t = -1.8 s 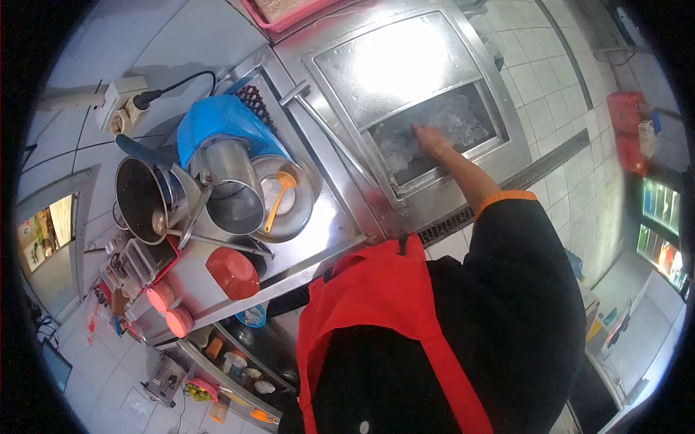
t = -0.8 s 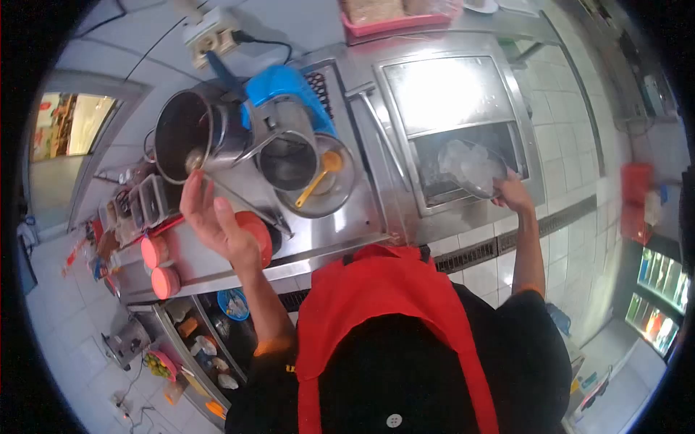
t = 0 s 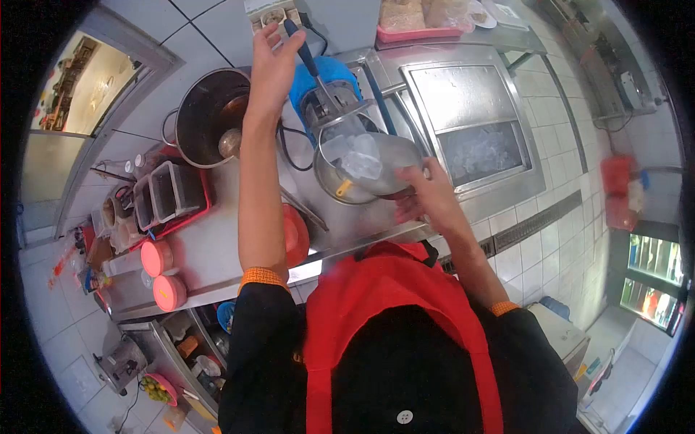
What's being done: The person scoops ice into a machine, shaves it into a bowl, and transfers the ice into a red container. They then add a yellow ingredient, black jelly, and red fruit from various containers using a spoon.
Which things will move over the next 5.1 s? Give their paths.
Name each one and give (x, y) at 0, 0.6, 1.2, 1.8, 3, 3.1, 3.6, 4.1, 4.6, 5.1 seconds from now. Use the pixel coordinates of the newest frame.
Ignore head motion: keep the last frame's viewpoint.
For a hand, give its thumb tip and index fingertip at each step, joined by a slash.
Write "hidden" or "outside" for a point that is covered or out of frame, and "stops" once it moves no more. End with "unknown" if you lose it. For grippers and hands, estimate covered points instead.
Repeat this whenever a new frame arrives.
metal ice scoop: (382, 164) (404, 157) (473, 160) (454, 171) hidden hidden hidden hidden hidden hidden
small yellow plastic ladle: (344, 188) (344, 188) (344, 188) (378, 167) hidden hidden hidden hidden (385, 208) (386, 209)
round steel bowl: (347, 177) (347, 177) (347, 177) (347, 177) (359, 168) stops
ice shaver press lever with lid and dark handle: (316, 76) (317, 77) (317, 77) (330, 97) (338, 123) (340, 123) (355, 128) (349, 123) (360, 116) (377, 126)
left hand: (302, 30)/(276, 23) (349, 168)/(335, 155) (278, 37)/(272, 42) (299, 3)/(315, 17) (392, 175)/(372, 176) (394, 175)/(372, 178) (398, 188)/(372, 192) (392, 173)/(370, 183) (417, 137)/(404, 146) (419, 170)/(408, 169)
right hand: (403, 167)/(413, 165) (436, 162)/(443, 156) (479, 164)/(478, 168) (373, 176)/(380, 180) (391, 177)/(398, 164) (385, 180)/(391, 169) (364, 188)/(369, 183) (360, 193)/(362, 191) (373, 196)/(377, 194) (373, 192)/(376, 190)

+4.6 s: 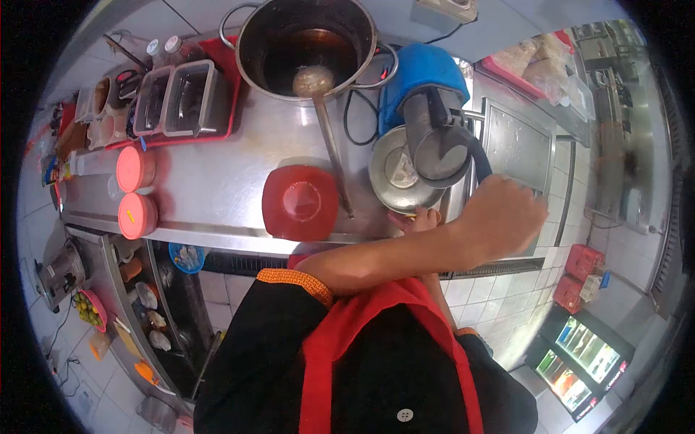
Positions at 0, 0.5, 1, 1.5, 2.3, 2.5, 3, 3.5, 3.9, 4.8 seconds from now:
small yellow plastic ladle: (409, 215) (409, 211) (396, 216) (390, 209) (396, 223) (392, 215) (390, 206) (379, 209) (376, 207) (394, 218)
ice shaver press lever with lid and dark handle: (469, 143) (468, 155) (473, 144) (466, 157) (472, 146) (466, 156) (463, 158) (461, 159) (461, 158) (470, 152)
left hand: (538, 220)/(520, 215) (511, 235)/(502, 227) (530, 223)/(522, 214) (496, 235)/(493, 229) (522, 219)/(517, 211) (497, 233)/(494, 228) (485, 238)/(482, 234) (476, 238)/(471, 234) (471, 238)/(467, 234) (509, 233)/(501, 230)
right hand: (415, 205)/(417, 204) (418, 202)/(418, 200) (404, 201)/(392, 201) (401, 195)/(395, 198) (413, 204)/(391, 208) (408, 201)/(391, 206) (404, 200)/(394, 197) (395, 196)/(383, 198) (392, 195)/(383, 198) (406, 203)/(403, 199)

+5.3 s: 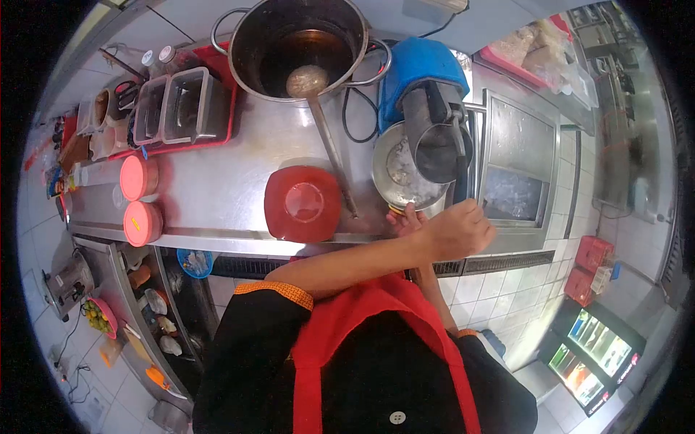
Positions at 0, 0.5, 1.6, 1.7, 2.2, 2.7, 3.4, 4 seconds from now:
metal ice scoop: hidden hidden hidden hidden (483, 203) (483, 203) (483, 203) (506, 191)
small yellow plastic ladle: (396, 209) (395, 207) (379, 186) (383, 195) (408, 243) (496, 222) (494, 188) (502, 181)
ice shaver press lever with lid and dark handle: (460, 155) (462, 159) (480, 144) (484, 133) (469, 118) (501, 136) (474, 169) (530, 151)
left hand: (479, 231)/(474, 231) (480, 232)/(475, 231) (542, 217)/(524, 213) (570, 181)/(557, 173) (566, 49)/(545, 44) (561, 63)/(541, 59) (482, 206)/(481, 207) (531, 153)/(529, 160)
right hand: (409, 201)/(406, 196) (408, 200)/(408, 195) (384, 185)/(372, 187) (388, 187)/(378, 184) (399, 239)/(392, 233) (500, 234)/(496, 222) (493, 195)/(496, 198) (504, 197)/(506, 194)

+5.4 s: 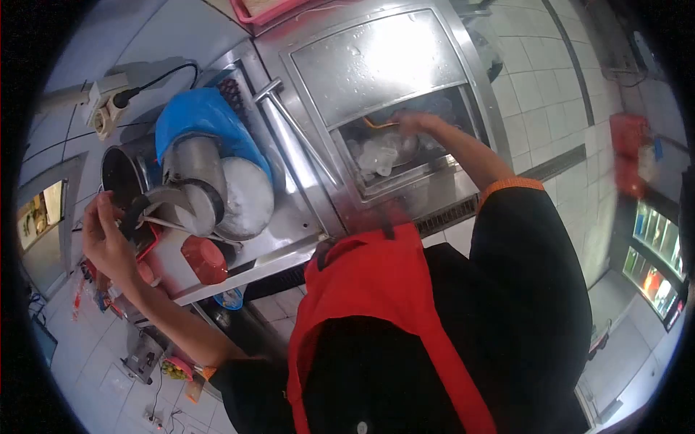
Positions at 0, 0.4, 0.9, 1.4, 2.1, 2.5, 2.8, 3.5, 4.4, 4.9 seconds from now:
metal ice scoop: (389, 151) (414, 143) (392, 194) (215, 255) (267, 249) (347, 222) (376, 176) (370, 146) (357, 174) (357, 174)
small yellow plastic ladle: (379, 125) (417, 112) (405, 141) (227, 197) (295, 197) (394, 196) (417, 174) (406, 155) (284, 203) (284, 201)
ice shaver press lever with lid and dark handle: (150, 201) (148, 203) (150, 197) (143, 189) (146, 272) (139, 249) (145, 246) (154, 245) (177, 226) (178, 231)
left hand: (102, 195)/(108, 190) (97, 191)/(103, 183) (76, 154)/(88, 139) (74, 153)/(95, 139) (121, 255)/(131, 246) (140, 267)/(147, 254) (160, 279)/(168, 267) (177, 285)/(183, 274) (185, 289)/(189, 279) (187, 290)/(191, 279)
right hand: (396, 129)/(391, 129) (429, 131)/(419, 126) (414, 178)/(402, 168) (241, 227)/(244, 214) (302, 238)/(307, 203) (380, 227)/(389, 199) (394, 180)/(403, 175) (390, 144)/(386, 147) (268, 210)/(276, 203) (261, 214)/(271, 206)

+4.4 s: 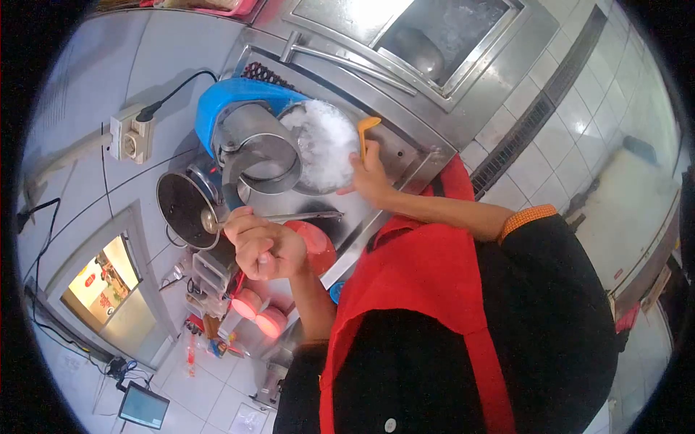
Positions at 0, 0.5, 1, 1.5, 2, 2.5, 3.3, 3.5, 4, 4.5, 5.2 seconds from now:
small yellow plastic ladle: (364, 137) (364, 139) (368, 143) (365, 149) (362, 144) (361, 142) (358, 163) (363, 156) (358, 162) (359, 164) (357, 156)
round steel bowl: (319, 146) (318, 148) (318, 146) (316, 148) (312, 149) (312, 150) (305, 158) (309, 155) stops
ice shaver press lever with lid and dark handle: (233, 168) (235, 173) (236, 173) (242, 169) (258, 156) (261, 154) (256, 161) (261, 157) stops
left hand: (265, 248)/(270, 238) (269, 249)/(274, 237) (271, 247)/(276, 235) (270, 250)/(274, 239) (236, 217)/(242, 199) (256, 202)/(262, 195) (269, 212)/(275, 201) (265, 206)/(273, 192) (257, 206)/(264, 192) (286, 204)/(294, 199) (289, 203)/(296, 190)
right hand: (351, 151)/(356, 142) (345, 163)/(353, 151) (341, 174)/(351, 162) (335, 179)/(345, 171) (348, 172)/(355, 171) (351, 171)/(357, 173) (341, 187)/(348, 185) (344, 178)/(349, 172) (336, 184)/(345, 177) (334, 188)/(347, 166) (333, 184)/(342, 176)

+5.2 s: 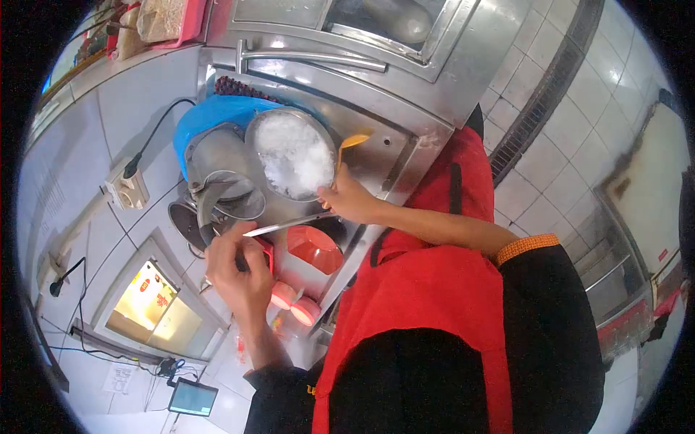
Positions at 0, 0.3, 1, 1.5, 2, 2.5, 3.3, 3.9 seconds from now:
small yellow plastic ladle: (344, 150) (347, 154) (345, 174) (340, 176) (338, 183) (310, 200) (310, 110) (329, 166)
ice shaver press lever with lid and dark handle: (206, 206) (208, 208) (202, 207) (212, 204) (205, 209) (212, 203) (217, 201) (218, 196)
left hand: (242, 240)/(247, 225) (256, 238)/(260, 224) (237, 241)/(241, 230) (269, 233)/(273, 228) (219, 245)/(222, 231) (258, 233)/(264, 223) (233, 240)/(236, 230) (273, 233)/(278, 224)
right hand: (319, 187)/(334, 173) (318, 189)/(329, 170) (303, 198)/(316, 178) (301, 195)/(310, 184) (306, 199)/(306, 195) (284, 196)/(283, 204) (310, 133)/(321, 123) (315, 181)/(330, 162)

